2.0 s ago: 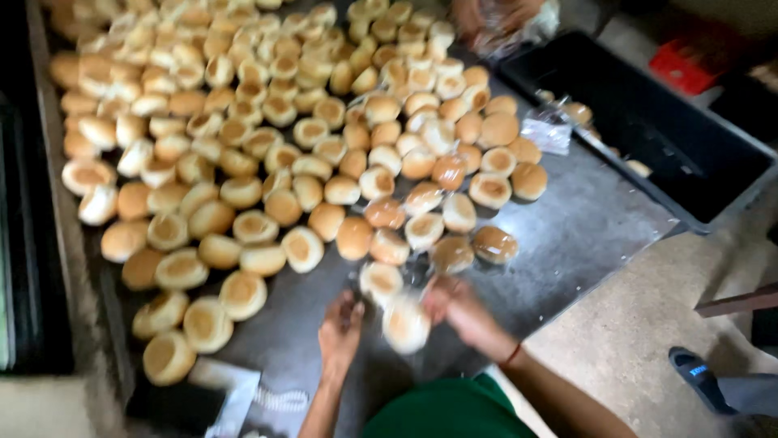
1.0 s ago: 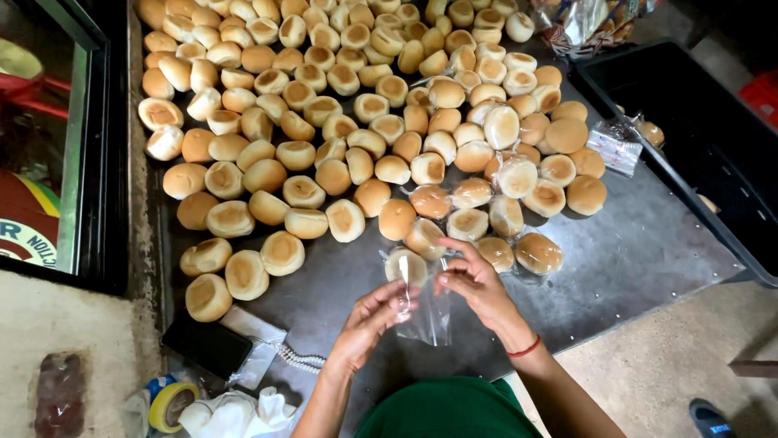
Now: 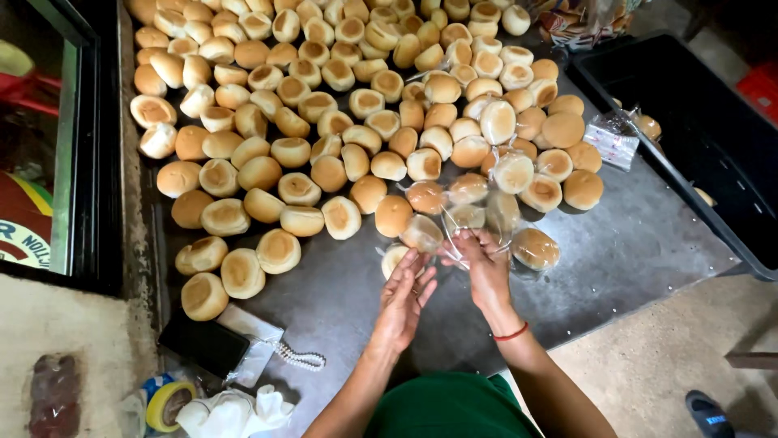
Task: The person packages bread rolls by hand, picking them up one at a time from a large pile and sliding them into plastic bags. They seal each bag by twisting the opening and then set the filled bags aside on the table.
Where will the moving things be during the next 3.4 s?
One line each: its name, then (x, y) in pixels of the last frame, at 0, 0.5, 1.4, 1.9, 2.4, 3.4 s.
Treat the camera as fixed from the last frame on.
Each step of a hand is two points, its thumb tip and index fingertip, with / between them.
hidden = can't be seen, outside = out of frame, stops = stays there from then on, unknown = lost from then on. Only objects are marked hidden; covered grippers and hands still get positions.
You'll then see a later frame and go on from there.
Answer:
clear plastic bag: (474, 231) (438, 263) hidden hidden (411, 312) (398, 300)
left hand: (402, 271)/(415, 251) (412, 270)/(415, 261) (405, 292)/(413, 282) (374, 275)/(387, 272) (416, 300)/(417, 300) (391, 292)/(391, 280)
right hand: (466, 235)/(457, 237) (459, 250)/(452, 246) (390, 296)/(389, 300) (389, 275)/(389, 271) (414, 270)/(428, 274) (408, 292)/(415, 283)

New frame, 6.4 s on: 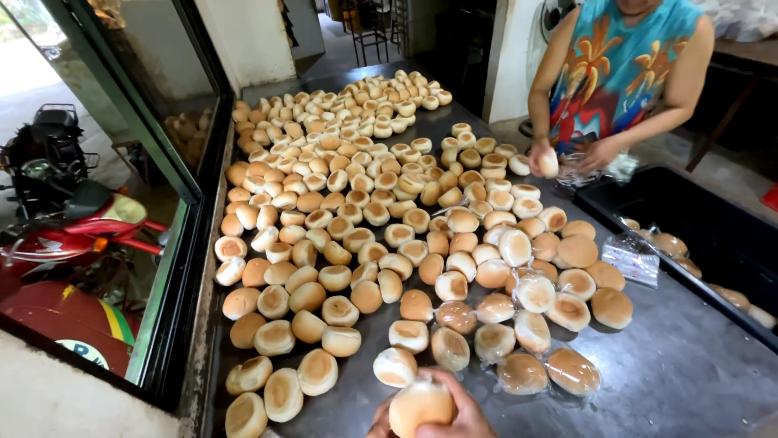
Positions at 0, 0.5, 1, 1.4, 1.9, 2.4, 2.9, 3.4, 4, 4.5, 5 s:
golden bread roll: (421, 409) (430, 426) (444, 416) (427, 427) outside outside outside outside (499, 381) (579, 251) (579, 251)
clear plastic bag: (422, 387) (433, 395) (444, 402) (419, 433) outside (459, 437) outside outside (502, 382) (579, 251) (579, 251)
pack of plastic bags: outside outside outside outside outside outside outside outside outside outside (370, 386)
right hand: (424, 429)/(423, 377) (427, 435)/(430, 394) (448, 432)/(454, 392) outside/(433, 407) outside (480, 387)/(476, 389) (460, 427)/(450, 423) outside (543, 386)/(535, 388) outside outside

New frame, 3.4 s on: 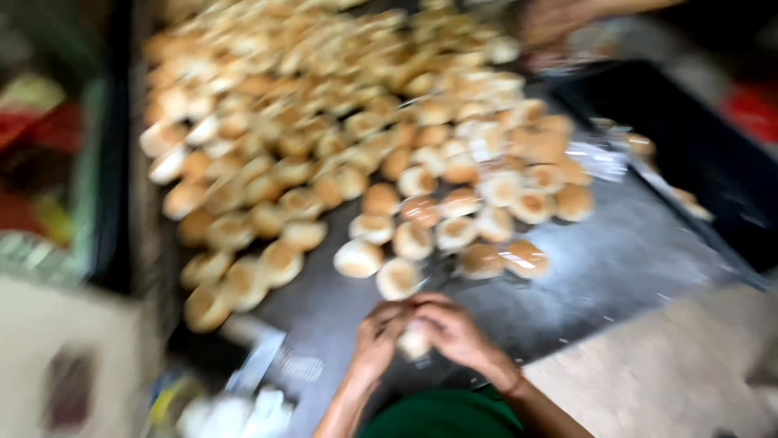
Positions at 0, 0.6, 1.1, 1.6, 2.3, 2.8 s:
golden bread roll: (415, 341) (444, 258) (552, 107) stops
clear plastic bag: (415, 341) (448, 257) (552, 107) stops
pack of plastic bags: (255, 353) (255, 353) (229, 356) (326, 270) (380, 296) (422, 288)
left hand: (406, 318)/(409, 313) (323, 325)/(309, 316) (223, 341)/(212, 340) (303, 276)/(300, 259) (373, 255)/(370, 253) (397, 251)/(391, 223)
right hand: (416, 323)/(414, 315) (492, 266)/(484, 268) (468, 345)/(469, 341) (438, 325)/(429, 320) (420, 280)/(401, 274) (432, 272)/(410, 261)

